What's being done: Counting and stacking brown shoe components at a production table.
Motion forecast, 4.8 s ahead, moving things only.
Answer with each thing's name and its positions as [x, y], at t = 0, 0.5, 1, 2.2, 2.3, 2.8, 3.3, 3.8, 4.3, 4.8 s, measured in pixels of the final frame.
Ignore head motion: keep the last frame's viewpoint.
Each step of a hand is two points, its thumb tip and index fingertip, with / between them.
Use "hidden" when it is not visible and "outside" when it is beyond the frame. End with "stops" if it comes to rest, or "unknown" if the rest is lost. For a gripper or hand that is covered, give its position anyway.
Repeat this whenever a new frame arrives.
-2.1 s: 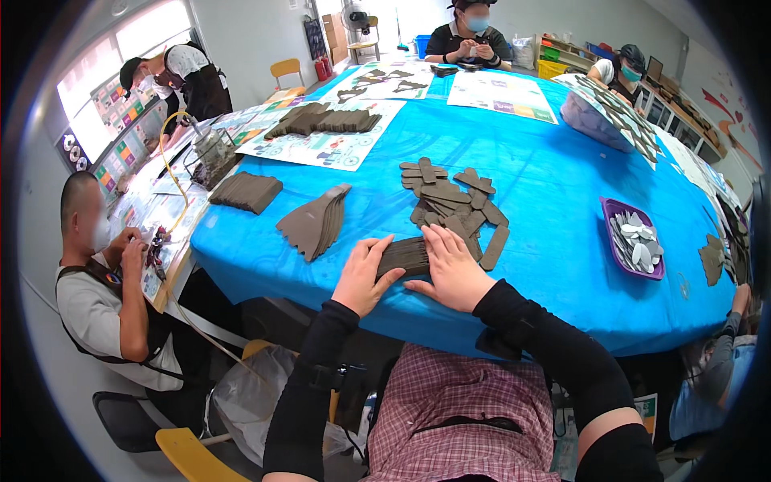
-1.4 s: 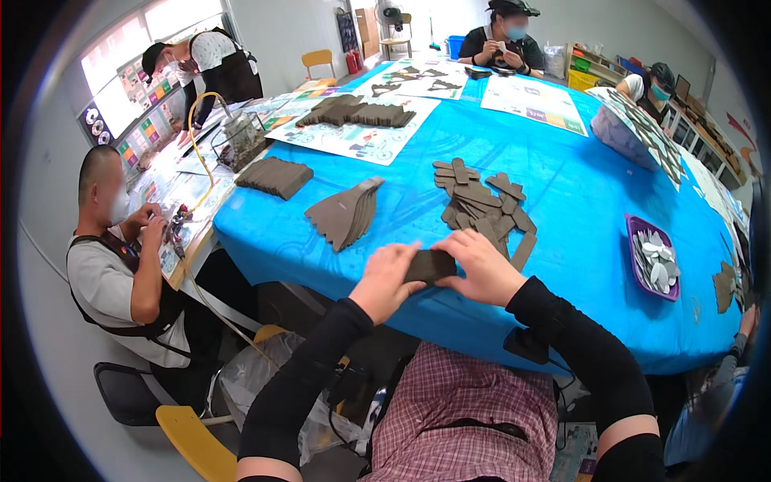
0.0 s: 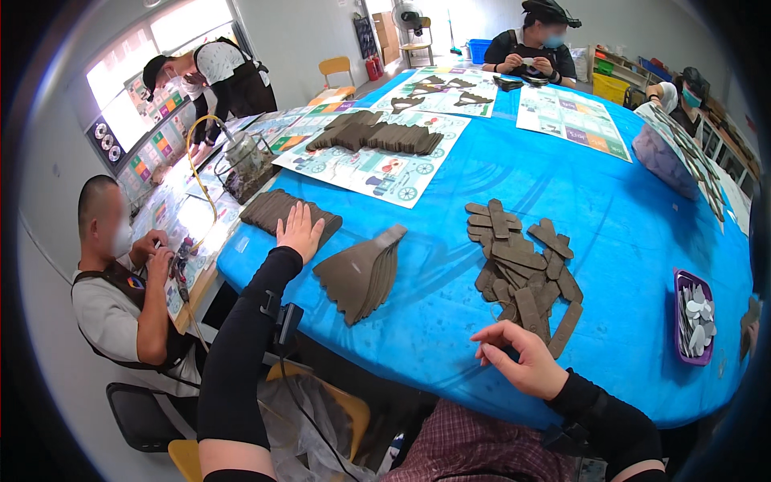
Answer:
stack of brown fan-shaped pieces: [360, 276] [360, 276] [360, 276] [575, 344] [659, 361] [737, 325] hidden hidden hidden hidden
loose bundle of brown strips: hidden hidden hidden hidden hidden hidden hidden hidden [467, 266] [409, 349]
left hand: [323, 224]/[308, 204] [322, 218]/[311, 201] [327, 219]/[317, 200] [562, 341]/[552, 284] [618, 346]/[614, 307] [588, 318]/[579, 293] [572, 329]/[571, 310] [508, 325]/[524, 299] [477, 282]/[471, 270] [417, 355]/[406, 347]
right hand: [488, 349]/[479, 337] [484, 357]/[473, 348] [484, 355]/[475, 346] [588, 393]/[618, 313] [652, 382]/[682, 330] unknown

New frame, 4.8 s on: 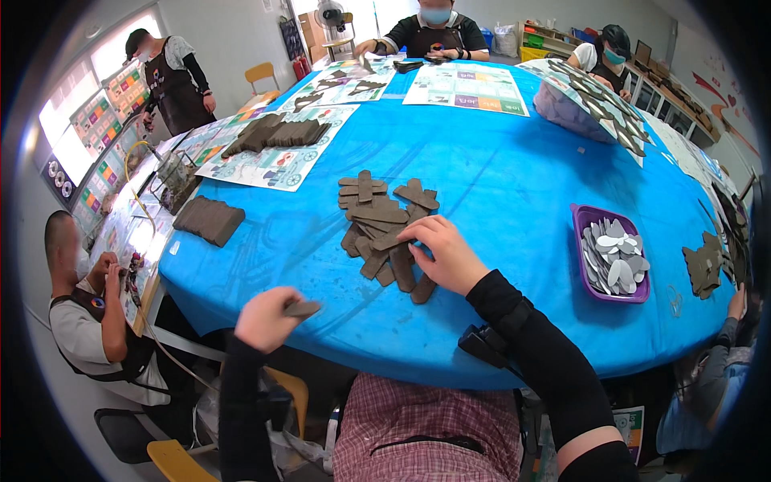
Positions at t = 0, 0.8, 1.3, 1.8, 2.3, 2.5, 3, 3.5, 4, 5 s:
loose bundle of brown strips: [299, 310] [348, 254] [335, 248] [358, 256] [331, 249] [346, 252] [337, 250] [343, 260] [337, 270] [363, 273]
left hand: [306, 315]/[297, 308] [349, 233]/[374, 226] [335, 230]/[350, 220] [357, 238]/[379, 233] [328, 228]/[344, 236] [343, 235]/[355, 232] [338, 239]/[354, 227] [347, 247]/[359, 238] [343, 261]/[351, 251] [359, 258]/[381, 256]
right hand: [415, 249]/[407, 242] [384, 233]/[388, 227] [399, 268]/[424, 251] [397, 247]/[383, 239] [399, 255]/[384, 245] [407, 228]/[399, 214] [403, 248]/[413, 241] [374, 263]/[372, 257] [407, 235]/[412, 215] [378, 228]/[376, 226]

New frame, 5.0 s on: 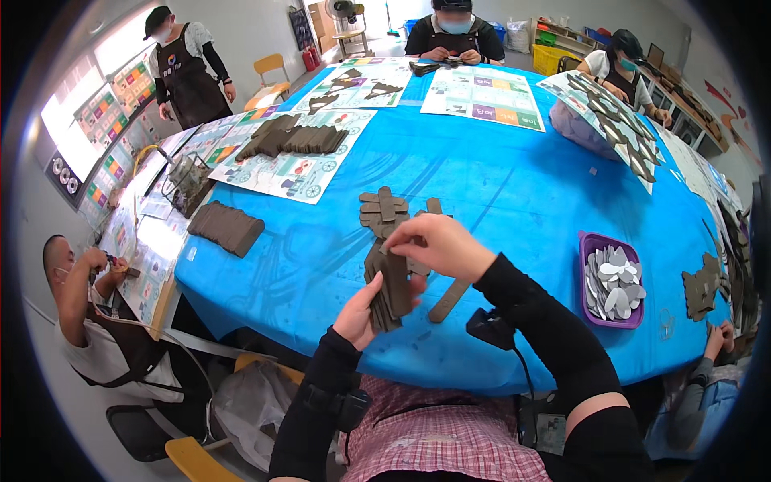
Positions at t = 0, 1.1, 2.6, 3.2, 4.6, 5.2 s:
loose bundle of brown strips: [384, 289] [382, 276] [366, 292] [350, 291] [360, 300] [356, 288]
left hand: [381, 276]/[401, 273] [380, 263]/[390, 255] [362, 279]/[372, 264] [345, 272]/[353, 262] [359, 286]/[364, 272] [359, 281]/[363, 258]
right hand: [400, 249]/[398, 247] [403, 270]/[404, 273] [414, 243]/[413, 228] [389, 272]/[402, 260] [418, 278]/[414, 271] [392, 279]/[392, 283]

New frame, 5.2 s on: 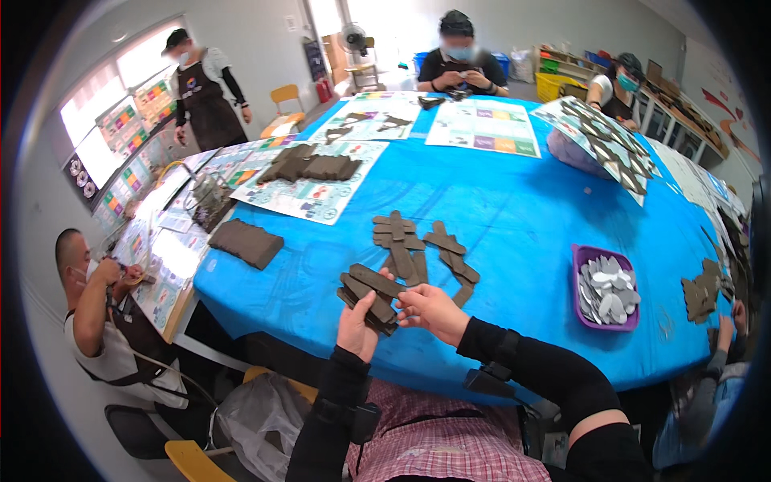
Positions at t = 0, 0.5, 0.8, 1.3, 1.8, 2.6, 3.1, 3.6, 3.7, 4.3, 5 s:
loose bundle of brown strips: [369, 300] [367, 311] [367, 308] [371, 308] [384, 305] [385, 314] [378, 316] [382, 315] [381, 313] [363, 309] [371, 313]
left hand: [372, 293]/[376, 274] [371, 297]/[369, 286] [372, 296]/[372, 285] [373, 295]/[374, 286] [386, 291]/[391, 278] [388, 297]/[394, 287] [379, 300]/[384, 290] [377, 300]/[390, 295] [379, 299]/[390, 294] [366, 292]/[362, 281] [365, 292]/[373, 283]
right hand: [402, 292]/[401, 297] [398, 266]/[410, 249] [402, 266]/[419, 245] [423, 252]/[430, 248] [423, 280]/[416, 279] [452, 311]/[449, 302] [425, 295]/[439, 281] [398, 274]/[404, 266] [405, 275]/[416, 266] [395, 274]/[389, 268] [383, 278]/[386, 269]

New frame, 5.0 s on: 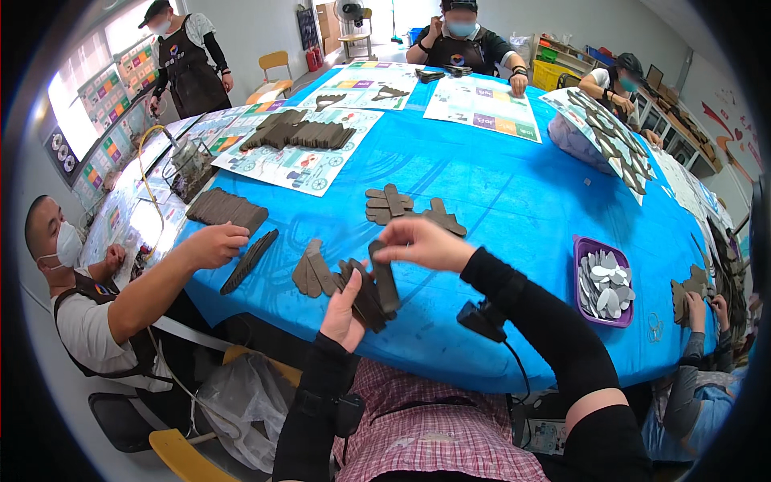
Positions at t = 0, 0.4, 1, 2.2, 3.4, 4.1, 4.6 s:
loose bundle of brown strips: [363, 295] [379, 303] [369, 285] [366, 273] [370, 282] stops
left hand: [357, 272]/[365, 262] [390, 292]/[386, 274] [360, 268]/[371, 260] [369, 253]/[367, 245] [365, 265]/[368, 254] [364, 265]/[365, 252] [358, 269]/[364, 253]
right hand: [379, 257]/[381, 247] [408, 212]/[413, 210] [393, 268]/[389, 263] [404, 193]/[406, 191] [400, 213]/[403, 209] [402, 239]/[410, 229] [408, 238]/[405, 236]

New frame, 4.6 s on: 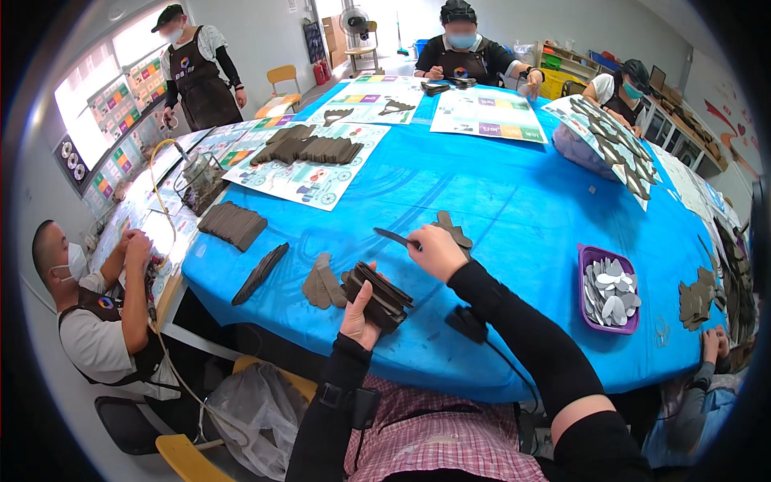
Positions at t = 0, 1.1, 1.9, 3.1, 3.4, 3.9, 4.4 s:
loose bundle of brown strips: [378, 296] [374, 303] [380, 303] [377, 300] [377, 301] [375, 301] [401, 312]
brown rounded strip: [445, 223] [445, 223] [445, 223] [445, 223] [445, 223] [442, 226] [439, 292]
brown rounded strip: hidden [458, 246] [458, 246] [406, 276] [406, 303] [401, 308] [435, 332]
left hand: [364, 283]/[370, 267] [364, 287]/[377, 273] [369, 286]/[379, 272] [358, 281]/[378, 272] [361, 279]/[379, 269] [356, 282]/[373, 272] [382, 292]/[403, 281]
right hand: [413, 252]/[411, 249] [413, 281]/[407, 268] [460, 255]/[470, 249] [417, 283]/[414, 268] [407, 301]/[398, 289] [445, 236]/[447, 221] [447, 289]/[433, 294]

